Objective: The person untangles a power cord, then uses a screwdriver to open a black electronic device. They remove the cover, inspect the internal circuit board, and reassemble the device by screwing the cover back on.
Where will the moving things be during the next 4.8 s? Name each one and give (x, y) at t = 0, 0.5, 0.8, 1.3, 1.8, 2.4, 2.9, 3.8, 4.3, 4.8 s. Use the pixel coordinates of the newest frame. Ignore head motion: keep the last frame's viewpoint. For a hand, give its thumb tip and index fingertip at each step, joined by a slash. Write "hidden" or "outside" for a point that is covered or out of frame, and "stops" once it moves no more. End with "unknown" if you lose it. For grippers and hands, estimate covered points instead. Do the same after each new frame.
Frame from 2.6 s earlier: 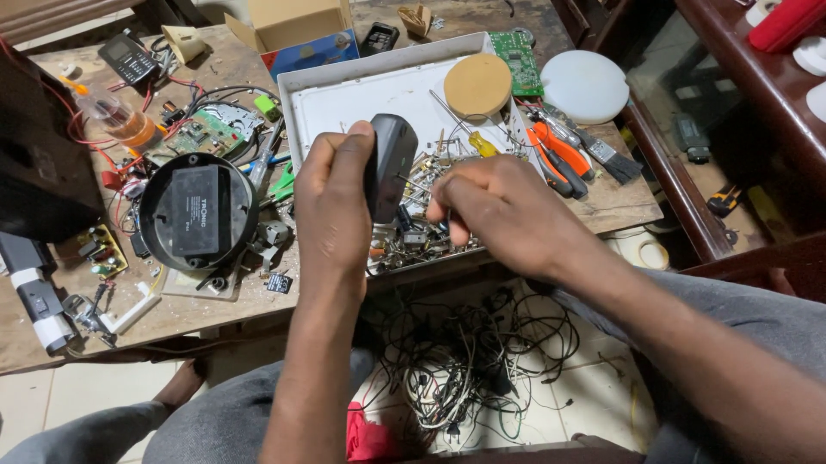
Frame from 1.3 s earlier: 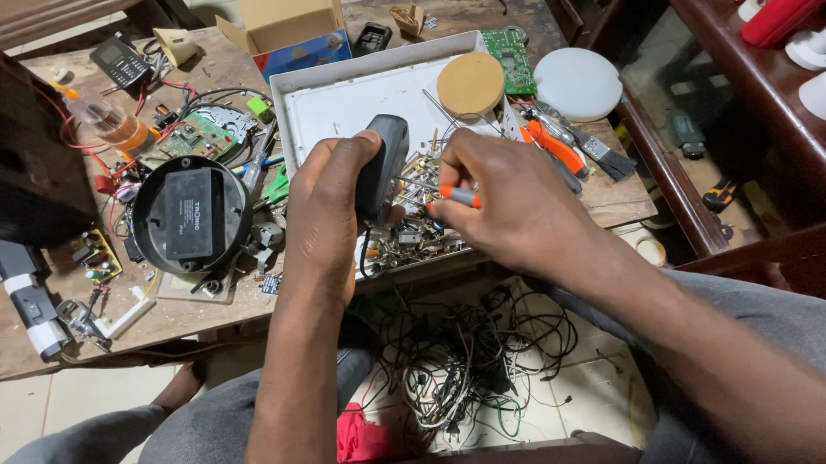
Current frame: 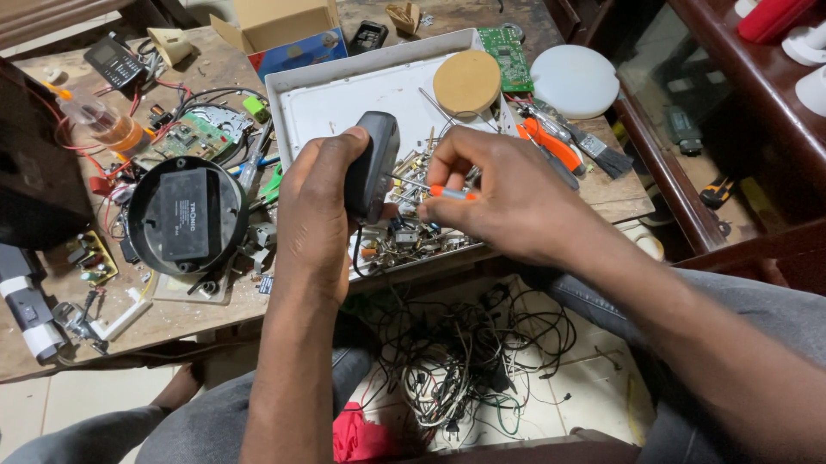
black power adapter body with green circuit board: (366, 168) (354, 156) (356, 156) (359, 153) (361, 155) (360, 154) (340, 158) (344, 172) (341, 169) (349, 178)
black plastic adapter cover: (383, 165) (374, 154) (376, 153) (375, 149) (380, 151) (379, 150) (344, 138) (347, 148) (344, 146) (351, 155)
small orange and grey screwdriver: (447, 192) (435, 189) (434, 190) (435, 187) (429, 202) (444, 210) (416, 207) (404, 196) (395, 199) (390, 201)
left hand: (356, 134)/(367, 154) (341, 129)/(351, 144) (341, 128)/(355, 144) (338, 123)/(358, 137) (341, 124)/(358, 144) (344, 127)/(360, 138) (275, 127)/(351, 123) (299, 130)/(341, 130) (293, 131)/(344, 129) (305, 135)/(354, 145)
right hand: (422, 207)/(436, 195) (409, 208)/(434, 200) (408, 210)/(435, 199) (412, 208)/(436, 198) (406, 178)/(419, 201) (411, 172)/(420, 204) (395, 216)/(399, 221) (408, 204)/(406, 210) (400, 207)/(406, 233) (401, 206)/(402, 224)

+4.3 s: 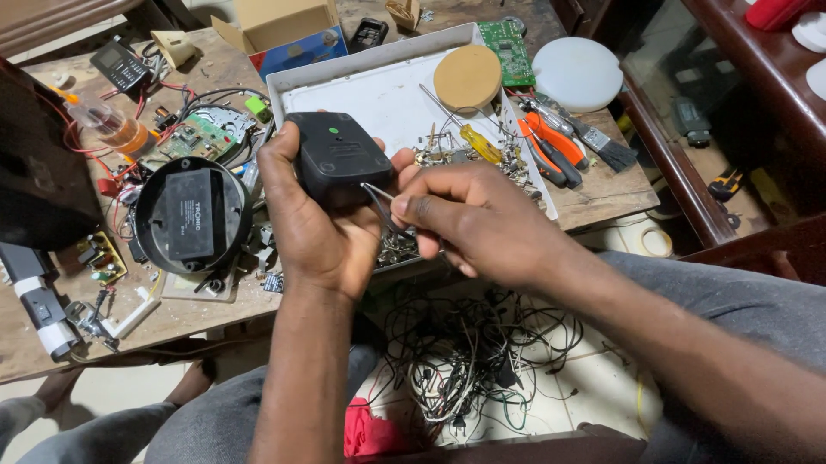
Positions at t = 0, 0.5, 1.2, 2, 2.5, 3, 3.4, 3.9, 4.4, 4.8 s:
black power adapter body with green circuit board: (337, 168) (345, 177) (375, 174) (354, 190) (355, 201) (344, 188) (383, 176) (379, 171) (384, 166) (402, 161)
black plastic adapter cover: (339, 144) (347, 153) (384, 157) (356, 171) (355, 185) (347, 173) (399, 167) (458, 122) hidden hidden
small orange and grey screwdriver: (391, 197) (387, 199) (388, 200) (389, 200) (389, 217) (385, 206) (444, 186) (447, 164) (450, 143) (435, 166)
left hand: (287, 130)/(340, 128) (299, 134)/(350, 143) (351, 127)/(350, 125) (321, 146)/(346, 154) (318, 161)/(362, 166) (301, 148)/(342, 157) (329, 134)/(389, 149) (331, 129)/(385, 137) (334, 123)/(392, 127) (374, 125)/(395, 143)
right hand: (397, 206)/(403, 232) (397, 204)/(399, 222) (410, 199)/(421, 222) (405, 203)/(404, 233) (393, 215)/(385, 236) (396, 215)/(394, 232) (385, 219)/(414, 155) (472, 132)/(481, 149) (440, 160)/(433, 146) (402, 179)/(435, 192)

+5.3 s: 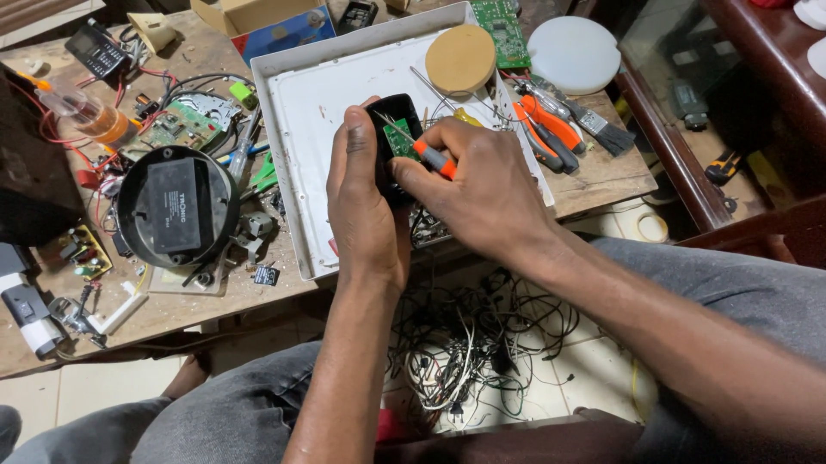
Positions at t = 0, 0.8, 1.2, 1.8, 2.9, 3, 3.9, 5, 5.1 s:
black power adapter body with green circuit board: (398, 146) (401, 134) (393, 138) (396, 139) (417, 153) (417, 154) (414, 159) (419, 166) (418, 167)
small orange and grey screwdriver: (431, 156) (457, 124) (455, 129) (467, 121) (470, 105) (470, 106) (478, 111) (481, 115) (479, 118)
left hand: (350, 117)/(387, 105) (410, 142)/(400, 103) (392, 138)/(377, 94) (407, 142)/(395, 110) (440, 157)/(412, 99) (437, 151)/(403, 106) (426, 127)/(411, 107) (436, 134)/(419, 116) (432, 133)/(419, 120)
right hand: (397, 162)/(421, 165) (419, 140)/(427, 136) (428, 152)/(419, 144) (431, 145)/(431, 139) (430, 120)/(434, 142) (437, 116)/(430, 124) (476, 119)/(464, 110) (490, 123)/(468, 111) (491, 125)/(466, 112)

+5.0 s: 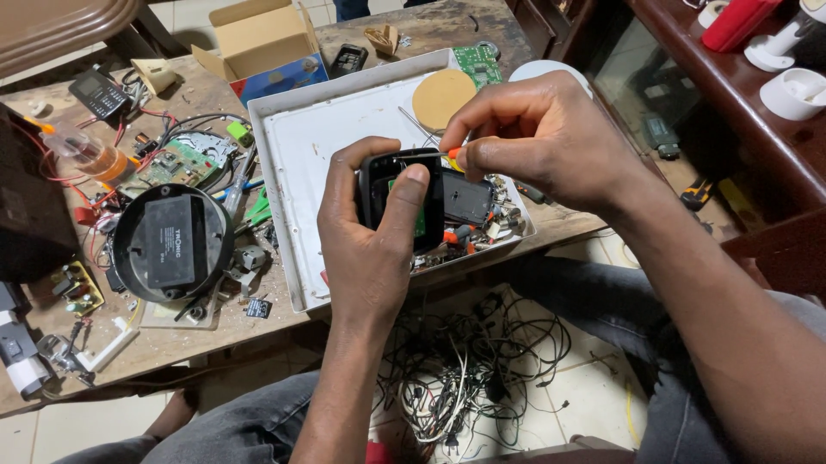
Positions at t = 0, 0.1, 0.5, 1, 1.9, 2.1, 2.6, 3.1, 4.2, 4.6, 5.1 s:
black power adapter body with green circuit board: (400, 200) (399, 201) (397, 205) (398, 203) (398, 200) (398, 200) (385, 199) (382, 202) (391, 189) (389, 185) (386, 181)
small orange and grey screwdriver: (457, 153) (455, 156) (453, 165) (462, 152) (453, 162) (456, 157) (470, 128) (443, 158) stops
left hand: (415, 172)/(400, 155) (411, 171)/(400, 159) (409, 182)/(402, 167) (400, 169)/(397, 169) (415, 167)/(401, 163) (411, 164)/(400, 163) (371, 154)/(380, 158) (356, 167)/(384, 158) (390, 171)/(390, 152) (400, 192)/(391, 154) (401, 192)/(376, 146)
right hand: (465, 160)/(445, 149) (466, 162)/(444, 151) (457, 168)/(441, 158) (453, 155)/(439, 156) (455, 165)/(447, 156) (453, 158)/(446, 154) (464, 140)/(460, 123) (409, 194)/(422, 158) (414, 193)/(429, 160) (408, 189)/(424, 159) (417, 183)/(423, 160)

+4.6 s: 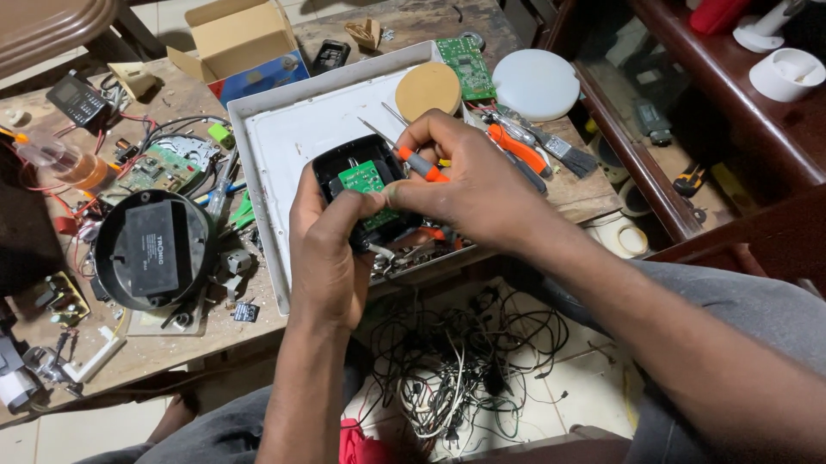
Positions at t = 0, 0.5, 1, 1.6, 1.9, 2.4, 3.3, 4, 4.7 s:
black power adapter body with green circuit board: (365, 188) (363, 183) (360, 192) (387, 188) (396, 191) (399, 193) (397, 196) (392, 196) (404, 195)
small orange and grey screwdriver: (417, 162) (415, 159) (430, 134) (432, 156) (430, 144) (444, 141) (436, 147) (431, 152) (452, 149)
left hand: (375, 195)/(367, 156) (377, 195)/(352, 148) (368, 181)/(356, 165) (401, 191)/(376, 145) (410, 205)/(388, 146) (406, 208)/(382, 139) (403, 208)/(374, 154) (405, 204)/(371, 160) (414, 195)/(395, 159)
right hand: (386, 192)/(402, 159) (394, 185)/(401, 160) (414, 148)/(424, 152) (394, 155)/(400, 168) (401, 160)/(402, 174) (400, 170)/(416, 174) (400, 177)/(401, 181) (393, 177)/(393, 178) (403, 166)/(418, 173)

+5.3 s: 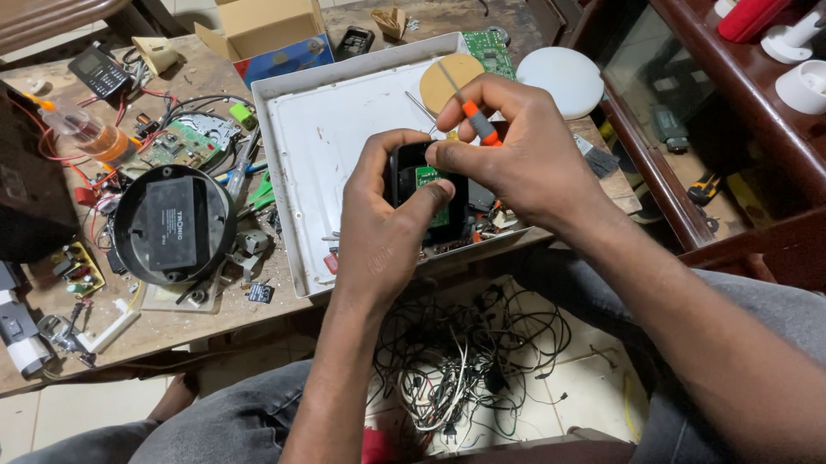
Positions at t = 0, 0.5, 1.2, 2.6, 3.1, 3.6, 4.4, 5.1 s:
black power adapter body with green circuit board: (426, 192) (418, 185) (409, 173) (421, 184) (425, 188) (391, 181) (376, 180) (374, 178)
black plastic adapter cover: (480, 196) (480, 196) (480, 196) (480, 196) (480, 196) (480, 196) (480, 196) (452, 173)
small orange and grey screwdriver: (478, 121) (471, 123) (465, 132) (468, 123) (463, 141) (554, 53) (481, 167) (461, 179)
left hand: (445, 186)/(432, 146) (415, 171)/(412, 143) (407, 163)/(399, 133) (431, 172)/(421, 145) (438, 184)/(426, 150) (408, 171)/(372, 136) (388, 163)/(359, 146) (360, 149)/(356, 148)
right hand: (431, 154)/(440, 130) (424, 150)/(435, 130) (428, 186)/(434, 124) (426, 141)/(436, 126) (438, 152)/(443, 136) (519, 65)/(520, 76) (467, 202)/(472, 183) (461, 186)/(458, 180)

